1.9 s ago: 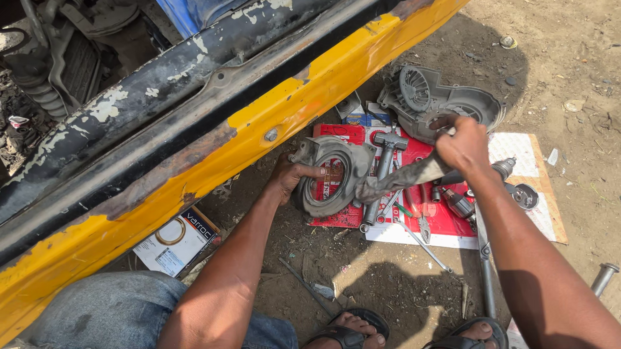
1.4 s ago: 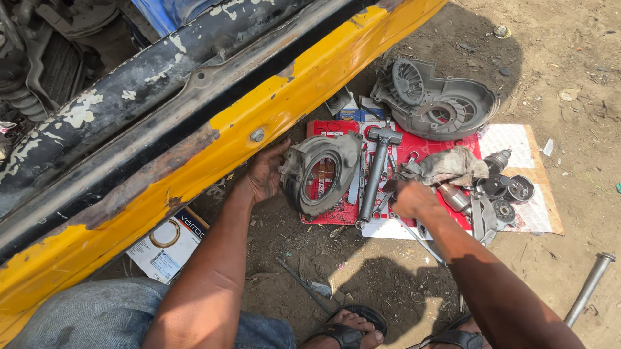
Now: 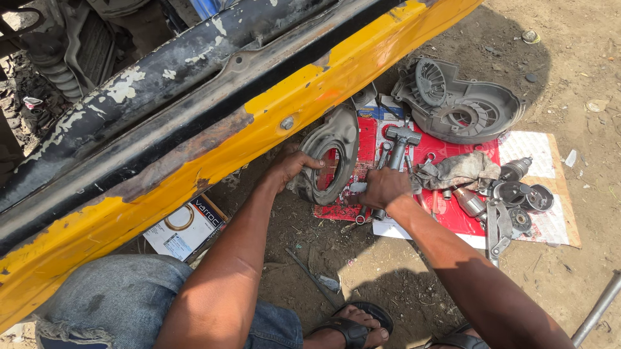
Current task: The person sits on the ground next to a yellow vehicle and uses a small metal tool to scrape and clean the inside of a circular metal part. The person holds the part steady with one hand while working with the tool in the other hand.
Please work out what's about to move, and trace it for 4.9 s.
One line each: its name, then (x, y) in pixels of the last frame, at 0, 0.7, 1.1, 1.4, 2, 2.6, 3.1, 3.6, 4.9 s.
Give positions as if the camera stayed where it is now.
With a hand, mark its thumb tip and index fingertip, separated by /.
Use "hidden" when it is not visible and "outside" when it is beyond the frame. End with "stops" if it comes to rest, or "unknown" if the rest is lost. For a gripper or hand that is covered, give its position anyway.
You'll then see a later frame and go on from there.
gray ring-shaped metal cover: (330, 157) (327, 160) (327, 159) (330, 155) (335, 149) (340, 149) (340, 151) stops
small flat metal scraper: (359, 187) (356, 153) (362, 151) (360, 165) (361, 165) (367, 152) (364, 169) (368, 147) (362, 182)
left hand: (321, 167)/(313, 157) (309, 176)/(295, 155) (310, 173)/(290, 147) (313, 167)/(299, 145) (321, 162)/(302, 140) (327, 161)/(307, 138) (328, 163)/(306, 141) (326, 164)/(307, 141) (333, 166)/(321, 151)
right hand: (348, 198)/(375, 191) (370, 175)/(358, 155) (373, 162)/(369, 154) (369, 169)/(363, 161) (377, 161)/(367, 156) (378, 162)/(371, 154) (373, 162)/(368, 159) (380, 162)/(375, 160) (361, 188)/(364, 185)

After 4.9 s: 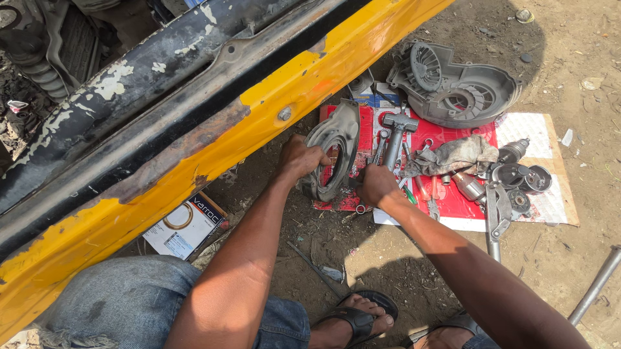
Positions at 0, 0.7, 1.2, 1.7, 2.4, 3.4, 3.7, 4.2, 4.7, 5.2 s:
small flat metal scraper: (356, 179) (348, 185) (342, 193) (340, 194) (331, 202) (332, 200) (326, 208) (334, 197) (330, 207) (328, 205)
left hand: (326, 164)/(313, 149) (328, 166)/(309, 148) (327, 169)/(306, 146) (323, 171)/(300, 147) (315, 171)/(300, 152) (314, 171)/(292, 147) (314, 172)/(295, 153) (314, 170)/(294, 155) (320, 172)/(299, 152) (322, 175)/(299, 150)
right hand: (356, 185)/(359, 182) (346, 193)/(360, 190) (346, 205)/(344, 204) (343, 208)/(341, 199) (331, 206)/(330, 206) (336, 207)/(333, 204) (328, 205)/(325, 202) (338, 205)/(339, 203) (330, 202)/(346, 211) (334, 203)/(344, 204)

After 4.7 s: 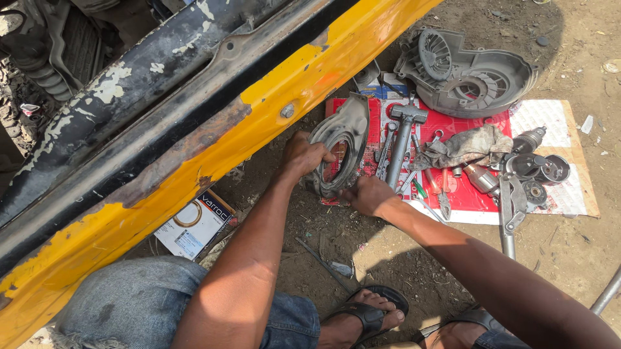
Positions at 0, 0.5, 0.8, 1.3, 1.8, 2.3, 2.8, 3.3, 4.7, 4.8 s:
small flat metal scraper: (342, 193) (340, 191) (347, 180) (340, 189) (358, 164) (337, 196) (347, 185) (343, 186) (350, 182) (349, 183)
left hand: (330, 158)/(309, 138) (333, 161)/(308, 137) (331, 159)/(311, 139) (328, 158)/(306, 138) (326, 159)/(311, 142) (327, 162)/(306, 139) (329, 161)/(309, 138) (332, 163)/(315, 139) (327, 161)/(322, 149) (327, 160)/(316, 143)
right hand: (342, 189)/(359, 197) (346, 189)/(356, 190) (342, 184)/(354, 187) (340, 188)/(345, 190) (354, 170)/(364, 170) (342, 196)/(348, 204) (352, 193)/(348, 190) (346, 195)/(338, 193) (366, 191)/(360, 191) (364, 191)/(364, 192)

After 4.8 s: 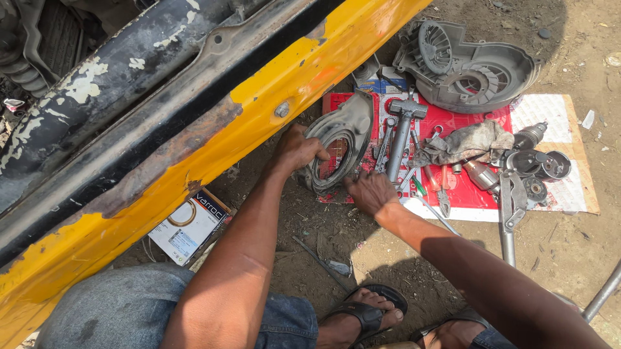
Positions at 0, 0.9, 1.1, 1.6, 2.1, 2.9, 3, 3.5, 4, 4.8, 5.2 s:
small flat metal scraper: (344, 178) (318, 182) (345, 174) (333, 181) (356, 145) (359, 140) (357, 153) (351, 166) (356, 151) (351, 166) (341, 187)
left hand: (322, 156)/(311, 138) (319, 156)/(311, 142) (321, 155)/(314, 143) (319, 157)/(296, 133) (323, 154)/(302, 131) (323, 154)/(298, 130) (320, 156)/(301, 136) (325, 155)/(304, 133) (325, 156)/(303, 132) (328, 155)/(315, 138) (329, 156)/(317, 140)
right hand: (360, 187)/(359, 187) (331, 191)/(335, 189) (347, 186)/(351, 178) (337, 192)/(342, 189) (362, 152)/(369, 148) (363, 155)/(365, 147) (363, 163)/(364, 158) (350, 169)/(354, 175) (362, 158)/(367, 162) (354, 164)/(363, 167) (338, 182)/(342, 196)

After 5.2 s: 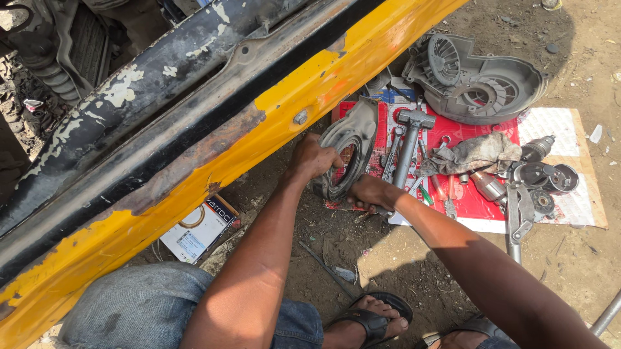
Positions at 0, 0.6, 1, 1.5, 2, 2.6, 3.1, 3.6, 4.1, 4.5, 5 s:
gray ring-shaped metal cover: (347, 150) (352, 151) (353, 151) (353, 151) (349, 150) (351, 152) (350, 152) (348, 151) (367, 127) (363, 158) (355, 130)
small flat metal scraper: (348, 196) (356, 188) (361, 184) (368, 178) (361, 185) (368, 163) (368, 174) (361, 181) (383, 167) (389, 173) (383, 167)
left hand: (337, 165)/(325, 149) (340, 165)/(325, 144) (341, 167)/(332, 152) (339, 164)/(327, 146) (337, 163)/(325, 146) (339, 168)/(331, 151) (338, 165)/(321, 142) (333, 166)/(329, 154) (344, 166)/(348, 150) (335, 190)/(345, 175) (334, 173)/(333, 158)
right hand: (345, 191)/(349, 205) (348, 194)/(350, 205) (354, 189)/(360, 202) (366, 181)/(374, 188) (361, 183)/(366, 201) (367, 170)/(375, 176) (365, 184)/(373, 190) (360, 185)/(365, 192) (384, 170)/(389, 174) (388, 174)/(392, 176) (390, 181)/(386, 172)

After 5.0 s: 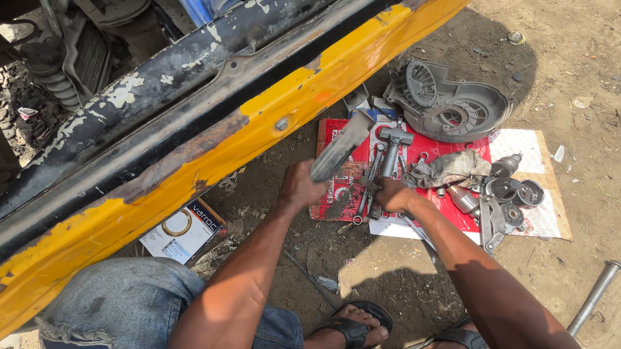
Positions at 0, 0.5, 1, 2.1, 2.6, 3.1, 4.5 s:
gray ring-shaped metal cover: (342, 147) (327, 156) (322, 156) (326, 157) (325, 156) (319, 158) (327, 155)
small flat metal scraper: (369, 183) (353, 169) (341, 185) (337, 188) (340, 179) (331, 148) (319, 191)
left hand: (321, 187)/(320, 173) (311, 187)/(295, 166) (304, 185)/(289, 169) (309, 189)/(296, 173) (312, 188)/(303, 174) (309, 185)/(287, 169) (307, 144)/(323, 163)
right hand: (375, 196)/(371, 188) (357, 187)/(364, 167) (332, 196)/(344, 185) (330, 197)/(329, 200) (347, 181)/(342, 186) (340, 159)/(337, 150) (330, 195)/(329, 193)

